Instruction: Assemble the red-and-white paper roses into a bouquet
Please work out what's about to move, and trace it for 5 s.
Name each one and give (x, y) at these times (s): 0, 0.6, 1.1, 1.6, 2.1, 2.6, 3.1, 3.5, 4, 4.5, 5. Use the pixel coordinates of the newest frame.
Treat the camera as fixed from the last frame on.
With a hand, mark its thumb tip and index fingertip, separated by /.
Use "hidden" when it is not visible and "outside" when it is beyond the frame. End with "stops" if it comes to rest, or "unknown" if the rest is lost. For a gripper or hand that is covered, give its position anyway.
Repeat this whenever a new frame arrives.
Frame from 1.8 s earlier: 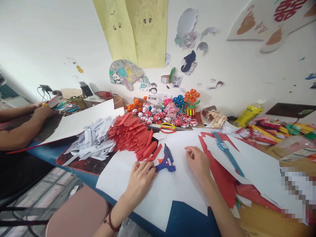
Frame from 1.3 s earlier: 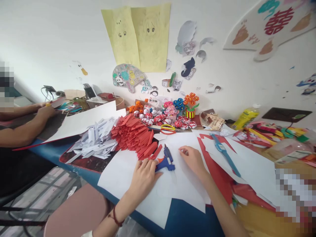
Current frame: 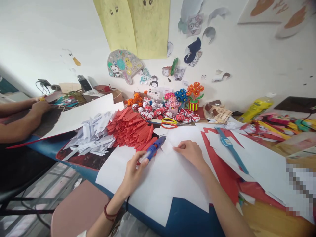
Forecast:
blue hot glue gun: (152, 151) (170, 160) (169, 162) (164, 161) (138, 151) (135, 154) (135, 157) (133, 158) (142, 166) (137, 165) (138, 163)
left hand: (147, 158)/(148, 155) (160, 170)/(161, 163) (160, 171)/(160, 166) (152, 169)/(154, 162) (132, 161)/(138, 168) (128, 166)/(138, 170) (131, 172)/(137, 169) (129, 172)/(136, 169) (136, 179)/(143, 172) (133, 179)/(140, 171) (133, 178)/(139, 174)
right hand: (175, 148)/(179, 151) (177, 148)/(181, 151) (177, 148)/(181, 151) (177, 148)/(181, 151) (183, 138)/(184, 148) (182, 140)/(186, 148) (183, 142)/(185, 144) (177, 149)/(181, 148) (172, 149)/(178, 150) (175, 150)/(179, 150) (176, 150)/(177, 149)

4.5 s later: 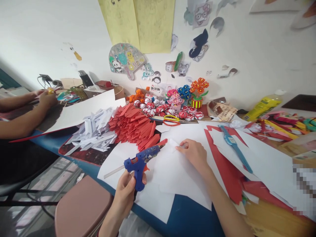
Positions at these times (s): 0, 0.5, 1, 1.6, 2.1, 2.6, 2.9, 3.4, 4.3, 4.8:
blue hot glue gun: (140, 161) (140, 160) (137, 155) (148, 153) (140, 152) (140, 152) (138, 149) (147, 150) (166, 151) (163, 142)
small white paper square for folding: (173, 145) (172, 145) (172, 144) (172, 135) (171, 136) (172, 138) (169, 152) (164, 160) (172, 158) (181, 151)
left hand: (135, 175)/(142, 168) (135, 174)/(141, 170) (135, 167)/(141, 163) (153, 169)/(149, 160) (152, 165)/(143, 156) (151, 166)/(143, 157) (156, 160)/(147, 159) (162, 159)/(154, 159) (167, 161)/(158, 158) (169, 152)/(161, 152)
right hand: (178, 147)/(182, 148) (179, 148)/(180, 147) (181, 152)/(181, 154) (182, 137)/(182, 139) (177, 142)/(178, 143) (179, 139)/(180, 141) (178, 161)/(176, 162) (175, 167)/(173, 167) (176, 159)/(175, 160) (188, 151)/(187, 154)

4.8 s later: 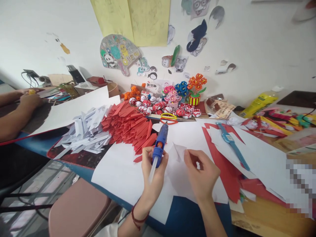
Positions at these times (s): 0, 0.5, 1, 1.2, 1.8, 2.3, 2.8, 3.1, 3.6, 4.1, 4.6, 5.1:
blue hot glue gun: (160, 143) (161, 144) (159, 145) (158, 145) (162, 147) (158, 145) (154, 143) (154, 144) (162, 150) (173, 168) stops
small white paper square for folding: (179, 151) (173, 152) (170, 155) (171, 153) (174, 154) (182, 146) (183, 146) (181, 146) (184, 146) (186, 148) (187, 150) (187, 153)
left hand: (167, 154)/(158, 153) (167, 154)/(158, 154) (168, 155)/(157, 153) (166, 155)/(157, 153) (165, 157)/(155, 154) (163, 154)/(154, 152) (162, 152)/(152, 149) (162, 152)/(151, 148) (156, 161)/(149, 154) (158, 172)/(160, 169) (159, 172)/(159, 168) (159, 174)/(159, 170)
right hand: (186, 152)/(185, 155) (177, 156)/(177, 157) (180, 162)/(177, 162) (180, 162)/(176, 161) (182, 156)/(181, 159) (186, 151)/(188, 154) (186, 148)/(184, 148) (186, 147)/(186, 150) (186, 144)/(189, 148) (185, 145)/(184, 141) (192, 145)/(190, 155) (190, 153)/(192, 161)

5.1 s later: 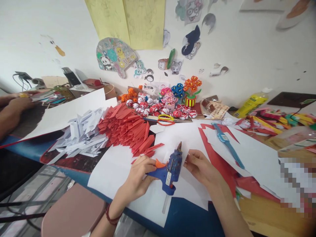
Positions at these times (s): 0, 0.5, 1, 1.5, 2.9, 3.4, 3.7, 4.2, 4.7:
blue hot glue gun: (171, 170) (171, 170) (170, 172) (166, 175) (80, 204) (80, 206) (81, 204) (79, 207) (79, 207)
small white paper square for folding: (184, 153) (184, 152) (183, 153) (178, 157) hidden hidden (182, 176) (181, 170) (155, 128)
left hand: (157, 175)/(156, 171) (157, 178)/(156, 173) (156, 177)/(154, 175) (149, 182)/(148, 181) (84, 208)/(80, 212) (84, 212)/(78, 216) (83, 210)/(76, 213) (109, 167)/(112, 167) (145, 174)/(154, 177)
right hand: (186, 154)/(189, 161) (181, 157)/(177, 154) (179, 159)/(177, 157) (173, 163)/(170, 158) unknown

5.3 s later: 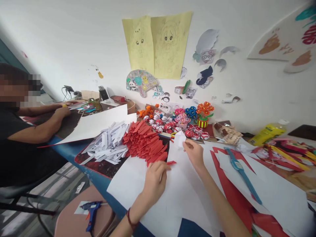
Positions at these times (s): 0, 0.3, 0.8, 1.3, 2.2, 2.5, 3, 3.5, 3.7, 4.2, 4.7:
small white paper square for folding: (179, 140) (181, 143) (183, 149) (187, 147) (186, 152) (185, 154) (190, 157) (192, 162) (192, 161) (194, 164) (195, 164)
left hand: (165, 168)/(171, 170) (180, 144)/(177, 140) (180, 145)/(182, 146) (182, 150)/(182, 146) (180, 150)/(180, 149) (180, 153)/(178, 153) (183, 157)/(184, 157) (186, 159)/(186, 159) (186, 159)/(187, 159) (189, 160)/(189, 160) (188, 159)/(190, 160)
right hand: (183, 142)/(182, 143) (183, 149)/(183, 151) (185, 149)/(184, 148) (194, 145)/(193, 145) (192, 151)/(192, 152) (189, 154)/(190, 154) (196, 161)/(195, 159) (198, 162)/(197, 162) (198, 161)/(197, 162) (200, 162)/(199, 164) (201, 162)/(198, 162)

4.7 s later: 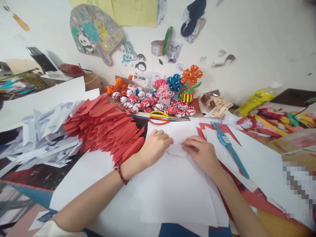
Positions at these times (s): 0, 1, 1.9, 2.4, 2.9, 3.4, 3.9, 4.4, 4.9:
left hand: (168, 143)/(171, 144) (170, 150)/(168, 150) (166, 152)/(169, 151) (168, 153)/(168, 152) (167, 149)/(164, 152) (167, 148)/(166, 151) (166, 148)/(165, 150) (168, 149)/(178, 147) (165, 151)/(172, 154)
right hand: (185, 145)/(181, 145) (185, 150)/(181, 149) (191, 153)/(180, 150) (187, 159)/(183, 147) (186, 153)/(185, 155) (184, 151)/(187, 154) (184, 151)/(187, 151) (185, 150)/(186, 144) (185, 151)/(185, 146)

